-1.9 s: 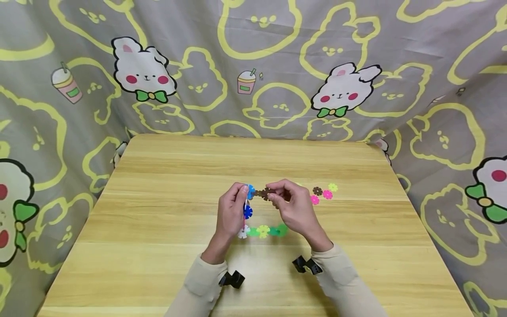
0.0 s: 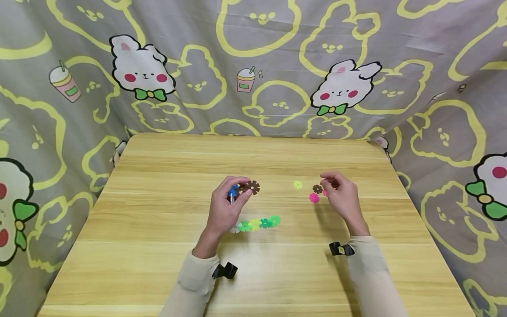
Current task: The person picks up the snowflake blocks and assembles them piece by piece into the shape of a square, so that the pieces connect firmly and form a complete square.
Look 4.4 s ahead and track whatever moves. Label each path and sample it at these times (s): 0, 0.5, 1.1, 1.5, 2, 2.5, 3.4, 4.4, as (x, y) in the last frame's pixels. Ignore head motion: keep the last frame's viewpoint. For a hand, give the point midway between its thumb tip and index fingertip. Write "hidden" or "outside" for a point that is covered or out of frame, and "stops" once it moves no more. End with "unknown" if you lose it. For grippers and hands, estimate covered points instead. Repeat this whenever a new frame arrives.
multicolored snowflake block chain: (237, 226) (236, 227) (237, 229) (237, 230) (239, 230) (241, 232) (241, 233) (244, 235)
brown snowflake block: (253, 187) (252, 187) (254, 190) (255, 190) (256, 192) (260, 193) (262, 194) (263, 195)
pink snowflake block: (314, 197) (314, 197) (313, 197) (315, 200) (309, 198) (285, 189) (273, 193) (272, 194)
left hand: (250, 187) (249, 187) (251, 189) (252, 190) (253, 191) (257, 192) (260, 193) (262, 196)
right hand: (323, 180) (318, 192) (314, 198) (316, 200) (308, 198) (285, 191) (272, 198) (273, 199)

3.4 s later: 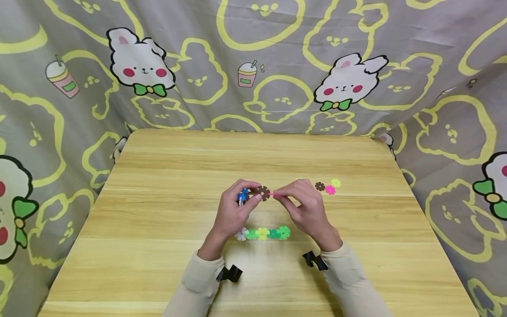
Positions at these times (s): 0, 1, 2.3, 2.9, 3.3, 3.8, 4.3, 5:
pink snowflake block: (330, 189) (330, 189) (330, 189) (330, 189) (330, 190) (331, 192) (331, 195) (304, 185)
left hand: (262, 192) (263, 195) (253, 192) stops
right hand: (274, 197) (275, 198) (324, 180) (334, 185) (330, 189) (328, 193) (329, 196) (306, 186)

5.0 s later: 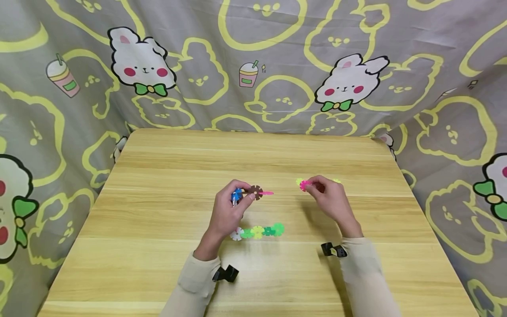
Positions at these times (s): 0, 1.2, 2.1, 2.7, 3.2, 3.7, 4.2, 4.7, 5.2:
multicolored snowflake block chain: (238, 232) (239, 233) (240, 234) (242, 231) (254, 225) (258, 228) (258, 228) (255, 225) (255, 224)
brown snowflake block: (257, 192) (259, 193) (258, 195) (260, 192) (261, 198) (260, 208) (256, 207) (243, 202) (243, 202)
pink snowflake block: (268, 193) (269, 194) (269, 196) (270, 193) (270, 195) (267, 196) (256, 194) (244, 192) (243, 192)
pink snowflake block: (305, 186) (279, 194) (279, 194) (280, 190) (279, 190) (272, 193) (267, 189) (249, 183) (247, 183)
left hand: (253, 193) (256, 194) (256, 197) (257, 193) (256, 192) (271, 195) (263, 191) (246, 184) (244, 184)
right hand: (307, 186) (280, 194) (278, 195) (280, 190) (280, 187) (274, 192) (289, 182) (327, 173) (322, 184)

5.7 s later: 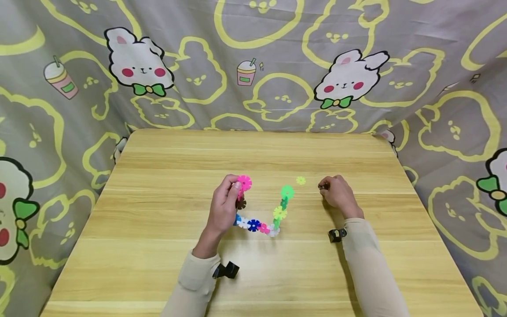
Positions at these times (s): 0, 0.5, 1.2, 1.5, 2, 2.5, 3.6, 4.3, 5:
multicolored snowflake block chain: (253, 225) (254, 226) (257, 226) (259, 227) (261, 228) (264, 228) (256, 223) stops
brown snowflake block: (323, 187) (323, 187) (284, 174) (265, 185) (260, 188) (260, 189) (251, 186) stops
left hand: (242, 185) (243, 185) (246, 185) (247, 184) (250, 185) (253, 186) (241, 184) stops
right hand: (322, 189) (324, 188) (286, 178) (267, 189) (262, 193) (263, 193) (301, 172) (330, 174) (336, 180)

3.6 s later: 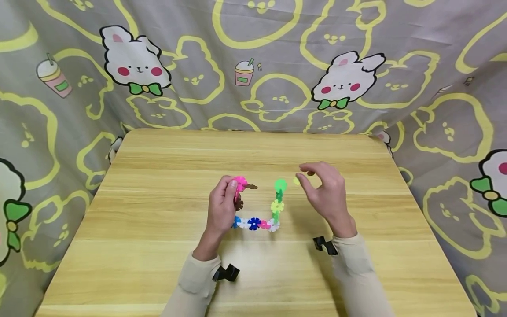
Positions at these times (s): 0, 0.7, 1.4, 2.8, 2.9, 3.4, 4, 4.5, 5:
yellow snowflake block: (334, 181) (334, 181) (332, 181) (313, 173) (307, 172) (280, 184) (268, 189) stops
right hand: (300, 172) (327, 175) (334, 180) (306, 171) (301, 171) (275, 184) (264, 189) stops

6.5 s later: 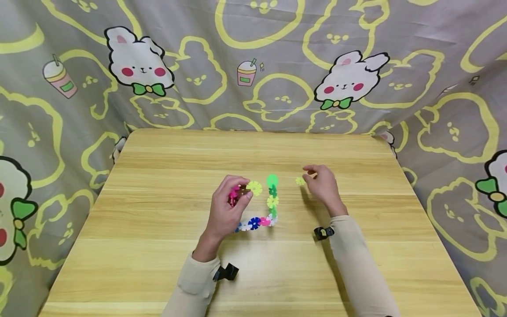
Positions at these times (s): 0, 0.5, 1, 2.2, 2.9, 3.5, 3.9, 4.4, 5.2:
yellow snowflake block: (300, 180) (300, 181) (304, 183) (271, 190) (271, 193) (270, 194) (272, 192) stops
right hand: (304, 172) (301, 180) (303, 184) (273, 193) (273, 194) (271, 194) (281, 183) (283, 177) (287, 183)

